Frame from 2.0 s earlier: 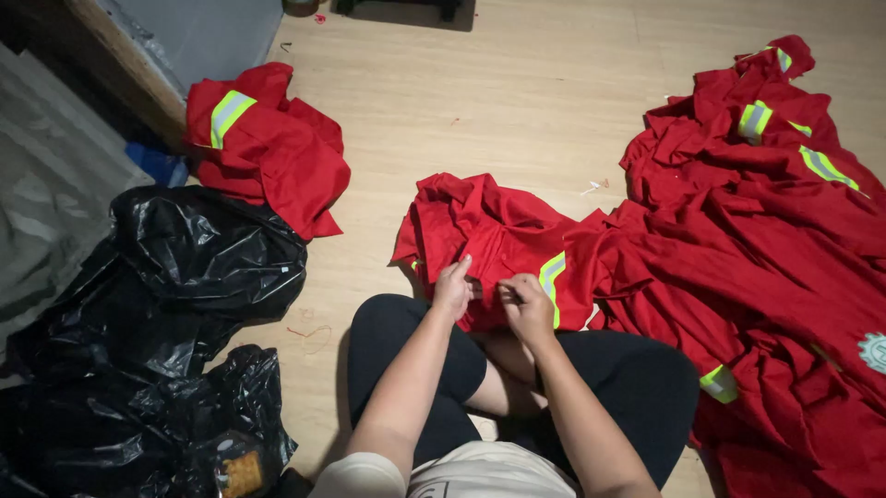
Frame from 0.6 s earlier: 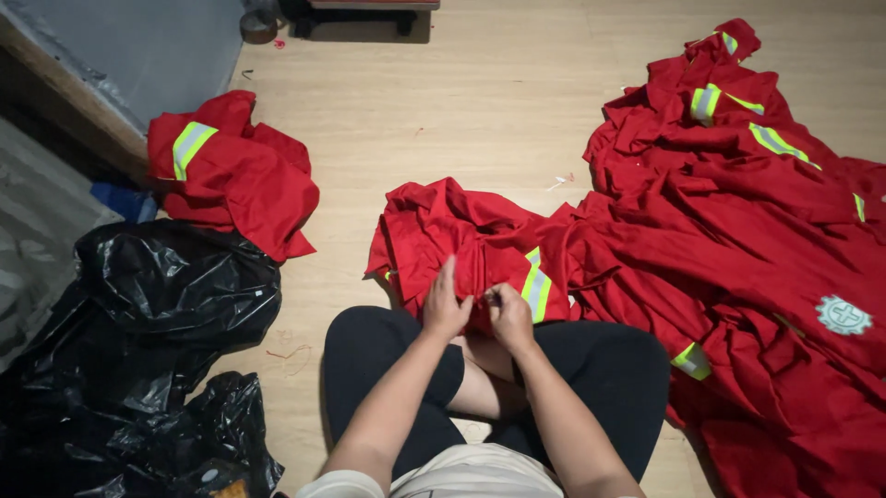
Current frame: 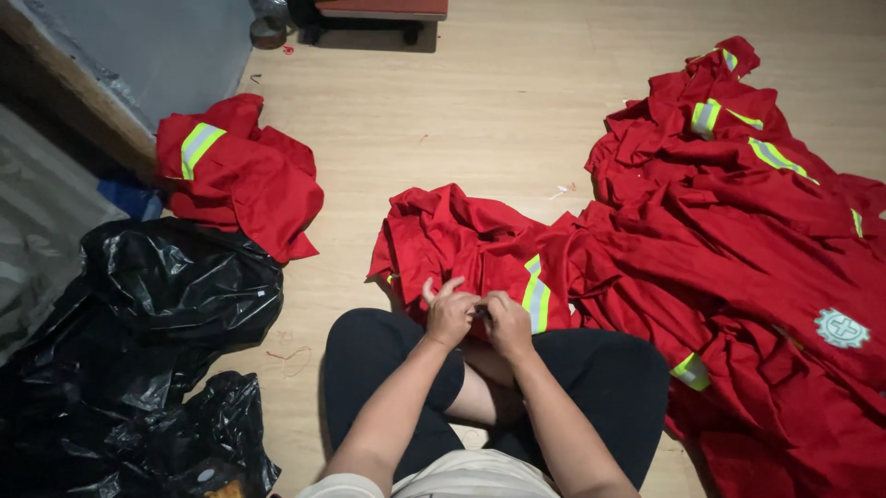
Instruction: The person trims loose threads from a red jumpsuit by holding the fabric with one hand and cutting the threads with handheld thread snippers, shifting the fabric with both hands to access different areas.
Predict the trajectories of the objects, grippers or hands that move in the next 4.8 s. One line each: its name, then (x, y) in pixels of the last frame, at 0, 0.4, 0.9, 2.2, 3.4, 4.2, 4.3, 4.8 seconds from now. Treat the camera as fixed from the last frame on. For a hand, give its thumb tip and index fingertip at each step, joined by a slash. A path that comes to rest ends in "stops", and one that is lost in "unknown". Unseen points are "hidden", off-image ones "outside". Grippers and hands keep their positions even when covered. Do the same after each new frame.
small black thread snippers: (483, 311) (507, 302) (509, 307) (489, 279) (497, 281) (508, 274) (509, 275) (518, 283)
left hand: (474, 307)/(483, 302) (463, 290)/(469, 293) (448, 279)/(450, 278) (464, 273)/(465, 262) (479, 277)/(478, 277) (466, 275)/(471, 275) (465, 274)/(470, 275) (487, 290)/(491, 289)
right hand: (480, 311)/(481, 305) (495, 310)/(497, 295) (502, 313)/(509, 294) (485, 285)/(492, 274) (494, 284)/(496, 276) (511, 280)/(501, 284) (510, 276)/(505, 270) (500, 278)/(505, 288)

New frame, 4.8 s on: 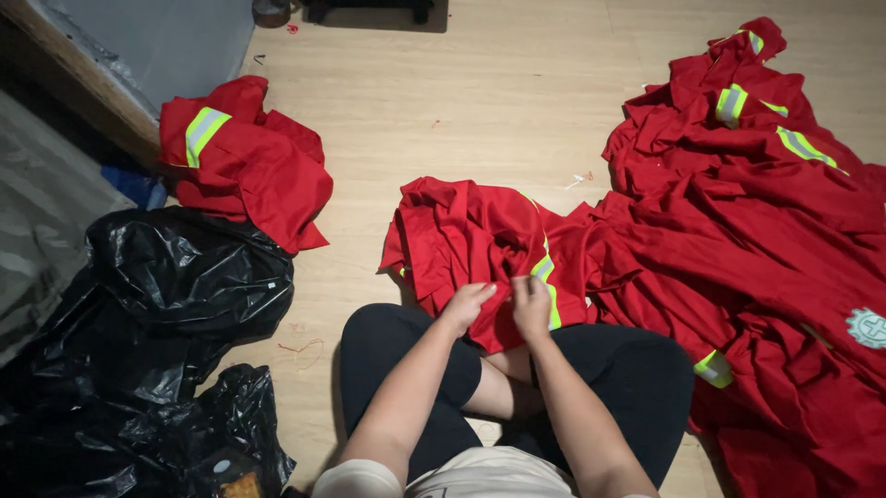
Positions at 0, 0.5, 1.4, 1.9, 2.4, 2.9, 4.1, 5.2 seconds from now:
small black thread snippers: (533, 280) (542, 286) (569, 287) (559, 268) (560, 273) (545, 287) (548, 282) (489, 275)
left hand: (500, 287)/(504, 286) (502, 298)/(505, 298) (474, 269)/(471, 287) (480, 274)/(483, 273) (437, 257)/(428, 240) (404, 241)/(389, 224) (457, 265)/(441, 236) (464, 275)/(446, 242)
right hand: (514, 275)/(519, 285) (516, 289)/(532, 295) (545, 276)/(555, 283) (541, 272)/(545, 279) (537, 277)/(542, 278) (522, 305)/(528, 295) (544, 283)/(544, 267) (486, 282)/(486, 262)

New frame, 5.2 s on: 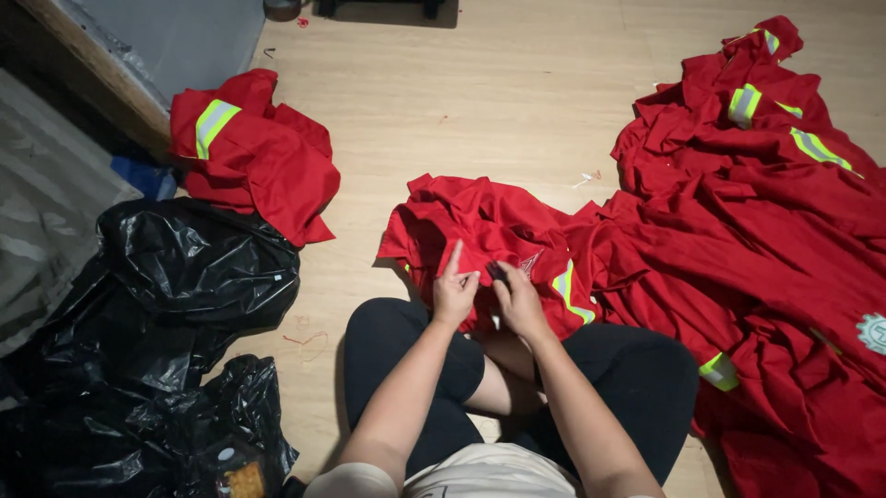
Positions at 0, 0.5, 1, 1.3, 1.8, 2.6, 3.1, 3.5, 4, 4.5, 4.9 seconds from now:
red jumpsuit with reflective stripes: (496, 252) (494, 253) (495, 253) (498, 249) (504, 254) (501, 261) (509, 257) (514, 262) (506, 250) (519, 242) (522, 243)
small black thread snippers: (498, 274) (490, 278) (502, 279) (538, 286) hidden hidden hidden hidden (621, 267) (645, 246) (647, 248)
left hand: (473, 273)/(456, 239) (472, 273)/(454, 242) (476, 277)/(464, 246) (420, 247)/(442, 250) (469, 270)/(462, 253) (449, 256)/(443, 259) (435, 241)/(436, 240) (435, 247)/(418, 237) (411, 228)/(408, 217) (411, 223)/(415, 211) (422, 233)/(417, 215)
right hand: (495, 280)/(496, 260) (489, 285)/(489, 267) (498, 283)/(496, 268) (535, 286)/(528, 286) (547, 317)/(551, 317) (553, 339)/(548, 346) (590, 302)/(575, 305) (629, 294)/(618, 289) (595, 278)/(600, 273) (624, 244)/(630, 246) (622, 252)/(632, 239)

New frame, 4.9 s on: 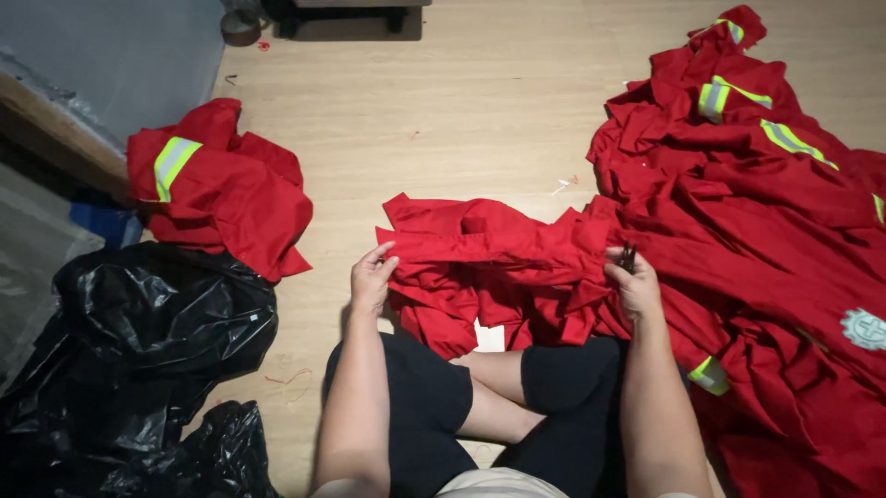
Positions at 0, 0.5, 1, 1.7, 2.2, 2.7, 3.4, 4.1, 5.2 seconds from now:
red jumpsuit with reflective stripes: (501, 263) (504, 265) (502, 263) (503, 265) (503, 267) (507, 268) (503, 272) (500, 271) (472, 265)
small black thread snippers: (627, 259) (626, 260) (623, 265) (609, 268) (620, 263) (631, 258) (637, 258) (615, 286) hidden
left hand: (399, 262)/(392, 243) (404, 266)/(399, 243) (404, 264)/(402, 245) (407, 269)/(403, 247) (406, 261)/(410, 256) (410, 259)/(412, 256) (417, 273)/(410, 270) (579, 297)/(582, 277) (308, 274)/(302, 274)
right hand: (603, 264)/(611, 250) (600, 265)/(604, 250) (597, 273)/(604, 255) (588, 276)/(591, 268) (603, 264)/(603, 259) (614, 253)/(618, 249) (615, 256)/(620, 251) (591, 278)/(599, 274) (600, 310)/(596, 291)

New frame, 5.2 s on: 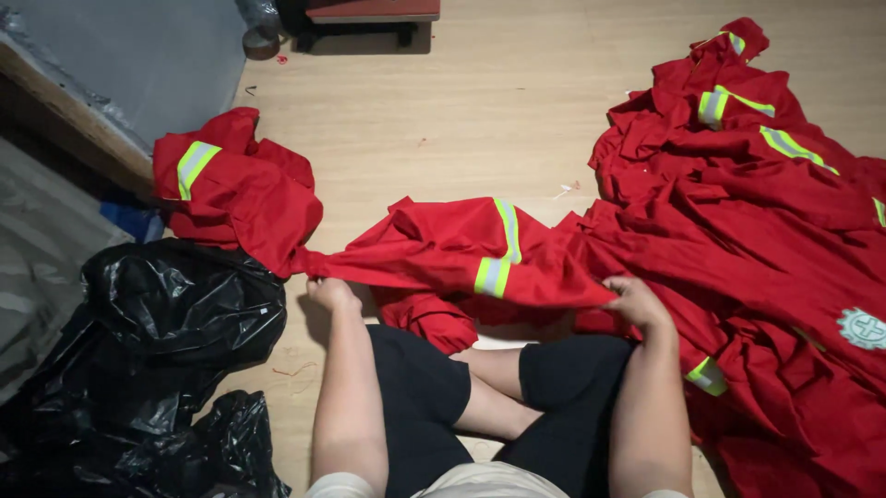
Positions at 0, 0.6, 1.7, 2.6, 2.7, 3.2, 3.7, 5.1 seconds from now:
small black thread snippers: hidden (632, 302) hidden hidden hidden (489, 312) (478, 318) (481, 317)
left hand: (314, 268)/(309, 268) (305, 284)/(305, 277) (366, 271)/(332, 277) (477, 313)/(473, 306) (476, 316)/(474, 308) (466, 311)/(468, 306) (467, 314)/(468, 310) (469, 321)/(471, 313)
right hand: (596, 310)/(592, 291) (618, 314)/(619, 302) (620, 301)/(622, 299) (560, 297)/(550, 284) (513, 312)/(502, 295) (485, 317)/(477, 305) (480, 322)/(474, 310) (485, 324)/(480, 316)

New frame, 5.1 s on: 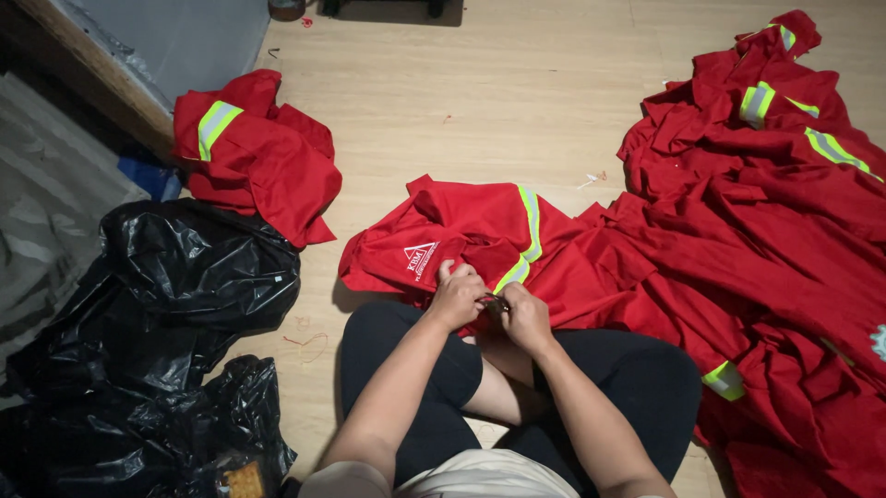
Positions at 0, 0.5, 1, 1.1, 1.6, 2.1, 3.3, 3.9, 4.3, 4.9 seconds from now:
small black thread snippers: (498, 302) (528, 284) (504, 295) (503, 295) (499, 295) (498, 297) (525, 298) (586, 270) (530, 287) (533, 281)
left hand: (485, 304)/(488, 297) (486, 292)/(490, 289) (488, 291)/(489, 288) (488, 291)/(489, 288) (487, 292)/(490, 290) (487, 294)/(489, 289) (479, 284)/(482, 267) (449, 266)/(455, 267) (447, 260)/(445, 257) (453, 256)/(449, 242)
right hand: (501, 309)/(497, 300) (517, 287)/(520, 277) (506, 303)/(505, 288) (507, 304)/(506, 290) (505, 303)/(503, 293) (503, 302)/(500, 294) (519, 299)/(515, 287) (565, 264)/(569, 270) (528, 286)/(531, 268) (514, 289)/(515, 274)

